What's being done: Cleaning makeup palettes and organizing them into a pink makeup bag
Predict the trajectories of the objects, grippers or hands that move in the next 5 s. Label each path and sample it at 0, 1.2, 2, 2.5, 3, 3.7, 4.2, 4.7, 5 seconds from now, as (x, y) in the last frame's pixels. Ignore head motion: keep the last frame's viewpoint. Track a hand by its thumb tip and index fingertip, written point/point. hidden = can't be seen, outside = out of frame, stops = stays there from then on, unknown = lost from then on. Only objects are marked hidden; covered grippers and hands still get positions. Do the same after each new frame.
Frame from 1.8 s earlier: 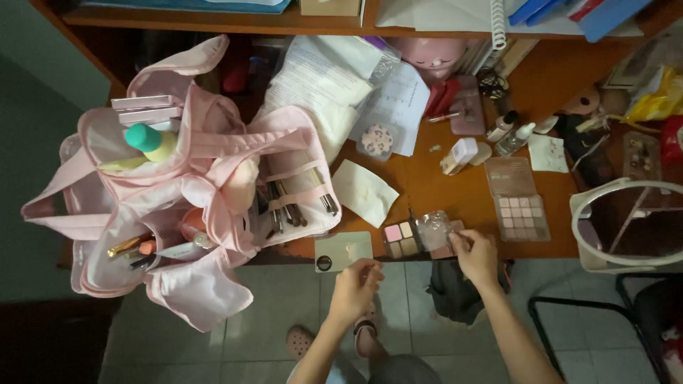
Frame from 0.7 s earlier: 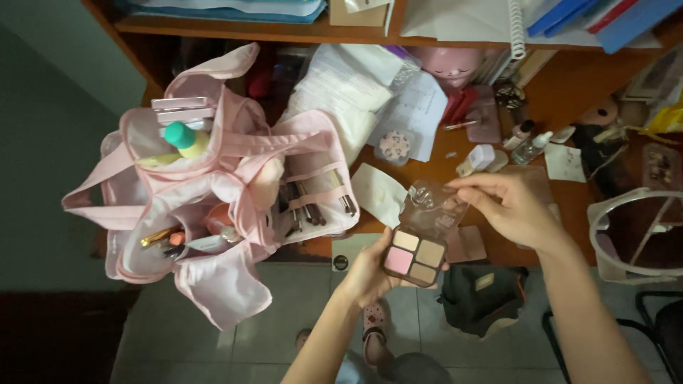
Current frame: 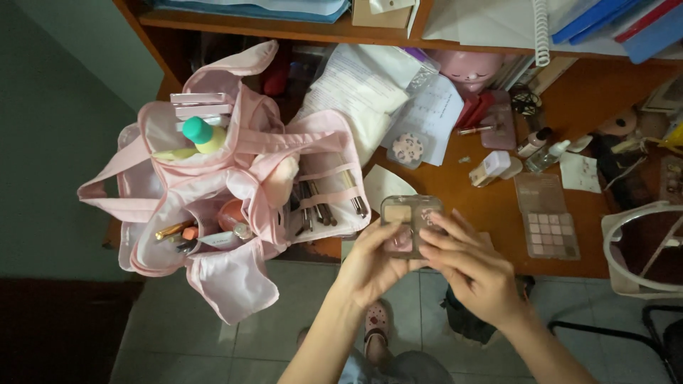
four-pan makeup palette with clear lid: (411, 226) (454, 191) stops
pink rectangular blush compact: (475, 242) (475, 242) (474, 241) (475, 225) (459, 231) (447, 233) (446, 235) (454, 232) (451, 232)
left hand: (395, 223)/(416, 212) (386, 222)/(392, 215) (409, 228)/(416, 224) (407, 228)/(413, 226) (406, 210)/(476, 235) (393, 202)/(472, 217) (396, 202)/(470, 215) (432, 206)/(482, 229) (433, 209)/(473, 236)
right hand: (428, 262)/(423, 254) (442, 201)/(455, 179) (491, 244)/(498, 247) (488, 220)/(489, 221) (463, 206)/(455, 205) (461, 231)/(446, 220) (443, 269)/(446, 250) (461, 245)/(464, 231) (458, 249)/(461, 231)

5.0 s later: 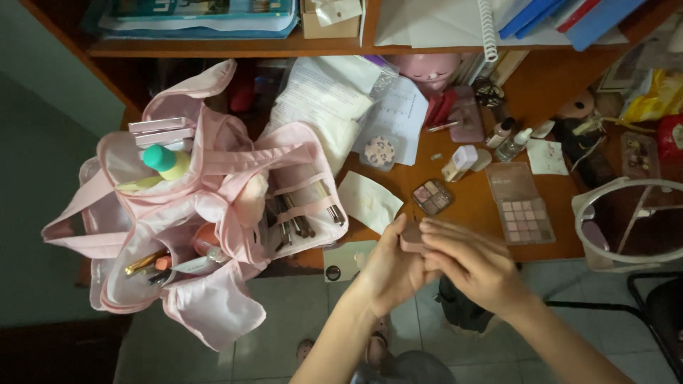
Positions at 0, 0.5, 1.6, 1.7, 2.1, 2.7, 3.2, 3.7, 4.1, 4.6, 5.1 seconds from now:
pink rectangular blush compact: (415, 239) (441, 223) (436, 193) stops
large 16-pan eyeshadow palette: (525, 221) (525, 221) (535, 204) (536, 205) (541, 209) (543, 217) (445, 248) (403, 254) (367, 235) (379, 236) (341, 241)
left hand: (401, 215)/(442, 238) (406, 229)/(423, 239) (431, 208)/(441, 208) (434, 207)/(445, 207) (440, 214)/(450, 213) (488, 196)/(529, 207) (382, 203)/(438, 203) (353, 207)/(411, 203) (321, 193)/(373, 181) (357, 220)/(379, 178) (336, 219)/(340, 182)
right hand: (428, 253)/(428, 236) (445, 237)/(449, 221) (502, 216)/(554, 193) (503, 218)/(559, 194) (509, 222)/(559, 199) (506, 247)/(584, 205) (485, 154)/(492, 126) (397, 139)/(390, 144) (391, 237)/(384, 214) (396, 286)/(388, 261) (385, 273)/(396, 222)

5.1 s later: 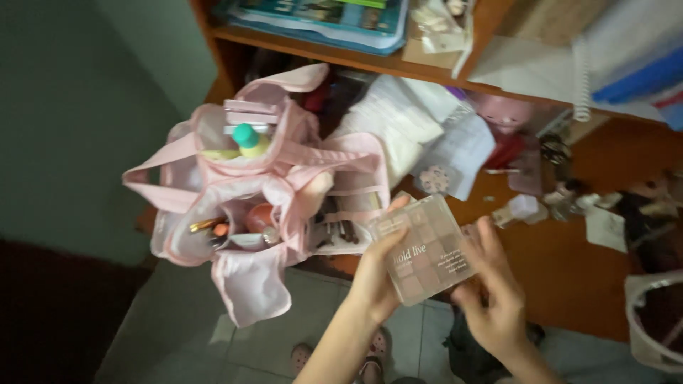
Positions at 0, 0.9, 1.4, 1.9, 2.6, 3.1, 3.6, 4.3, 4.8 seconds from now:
large 16-pan eyeshadow palette: (424, 250) (161, 235) (112, 232) (149, 227) (235, 215) (147, 225) (150, 217) (104, 249) (98, 257)
pink heart-shaped compact: hidden hidden hidden (302, 162) (443, 250) (433, 255) hidden hidden hidden
left hand: (404, 230)/(410, 197) (155, 252)/(160, 258) (105, 247)/(107, 250) (141, 245)/(144, 255) (227, 229)/(224, 245) (145, 237)/(139, 238) (157, 238)/(147, 235) (104, 265)/(104, 268) (98, 274)/(98, 276)
right hand: (443, 292)/(465, 246) (236, 196)/(227, 182) (236, 219)/(238, 205) (308, 156)/(303, 143) (446, 250)/(452, 249) (441, 229)/(450, 246) (236, 222)/(231, 224) (239, 217)/(228, 222) (229, 224)/(205, 237)

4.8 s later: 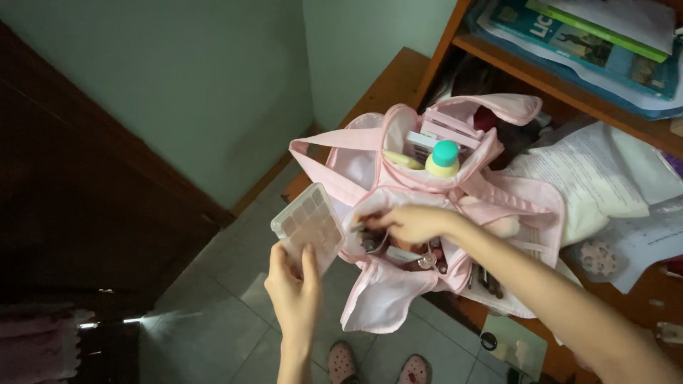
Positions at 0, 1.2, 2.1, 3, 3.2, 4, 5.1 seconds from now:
large 16-pan eyeshadow palette: (309, 228) (312, 231) (304, 241) (326, 235) (316, 238) (346, 228) (388, 217)
gold makeup tube: (361, 226) (382, 202) (376, 212) (376, 212) (376, 212) (379, 193) (375, 198)
left hand: (308, 246)/(302, 246) (308, 248)/(303, 247) (303, 257)/(298, 258) (324, 255)/(320, 254) (314, 258)/(308, 256) (345, 249)/(339, 252) (391, 240)/(381, 232)
right hand: (400, 233)/(368, 234) (378, 214)/(378, 198) (380, 238)/(362, 240) (405, 242)/(368, 231) (402, 239)/(364, 228) (384, 215)/(387, 211) (390, 195)/(383, 201)

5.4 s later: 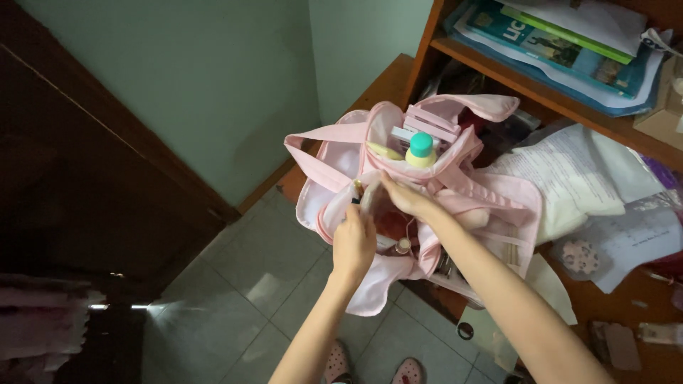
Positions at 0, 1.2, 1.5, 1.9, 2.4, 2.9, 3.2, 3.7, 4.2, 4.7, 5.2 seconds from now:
large 16-pan eyeshadow palette: (370, 194) (392, 190) (394, 188) hidden hidden hidden hidden hidden hidden hidden hidden
left hand: (369, 216)/(362, 214) (379, 202)/(379, 204) (374, 204)/(376, 205) (371, 205)/(371, 203) (367, 207)/(369, 205) (369, 209)/(372, 211) (369, 209)/(371, 213) (376, 194)/(374, 199) (455, 271)/(455, 276) (540, 317)/(534, 322) (547, 322)/(541, 327)
right hand: (383, 171)/(366, 183) (410, 201)/(405, 184) (409, 198)/(407, 188) (409, 177)/(411, 174) (405, 183)/(409, 180) (401, 188)/(403, 179) (399, 181)/(403, 174) (418, 183)/(417, 174) (555, 263)/(547, 277) (612, 383)/outside (618, 347)/(666, 342)

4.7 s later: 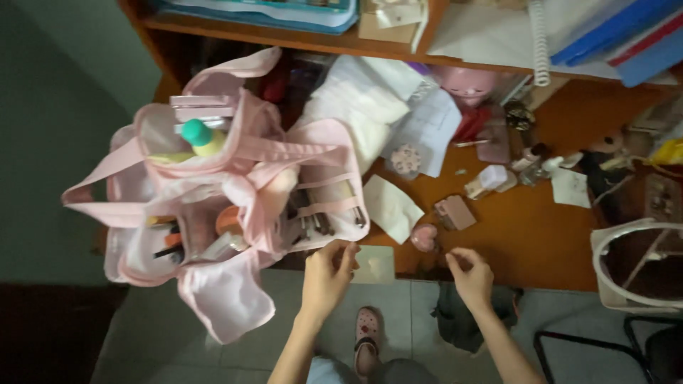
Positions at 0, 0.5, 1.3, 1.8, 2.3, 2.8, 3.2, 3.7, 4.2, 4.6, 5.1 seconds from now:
four-pan makeup palette with clear lid: (443, 214) (445, 218) (458, 222) (439, 239) (360, 234) (245, 228) (200, 224) (178, 208) (198, 199) (181, 222) (189, 207)
pink rectangular blush compact: (458, 211) (458, 216) (469, 220) (449, 226) (452, 216) (439, 218) (426, 220) (426, 220) hidden hidden hidden
left hand: (354, 246)/(356, 251) (366, 244)/(368, 250) (433, 230)/(438, 235) (433, 202)/(455, 221) (344, 216)/(353, 220) (221, 231)/(219, 229) (163, 241)/(155, 235) (51, 246)/(65, 248) outside (65, 263)/(94, 279) (143, 223)/(129, 230)
right hand: (449, 255)/(455, 251) (444, 224)/(468, 202) (462, 226)/(475, 207) (460, 235)/(456, 209) (447, 218)/(453, 202) (436, 208)/(438, 196) (246, 210)/(237, 188) (166, 203)/(153, 193) (186, 193)/(172, 183) (165, 213)/(149, 207) (225, 199)/(222, 198)

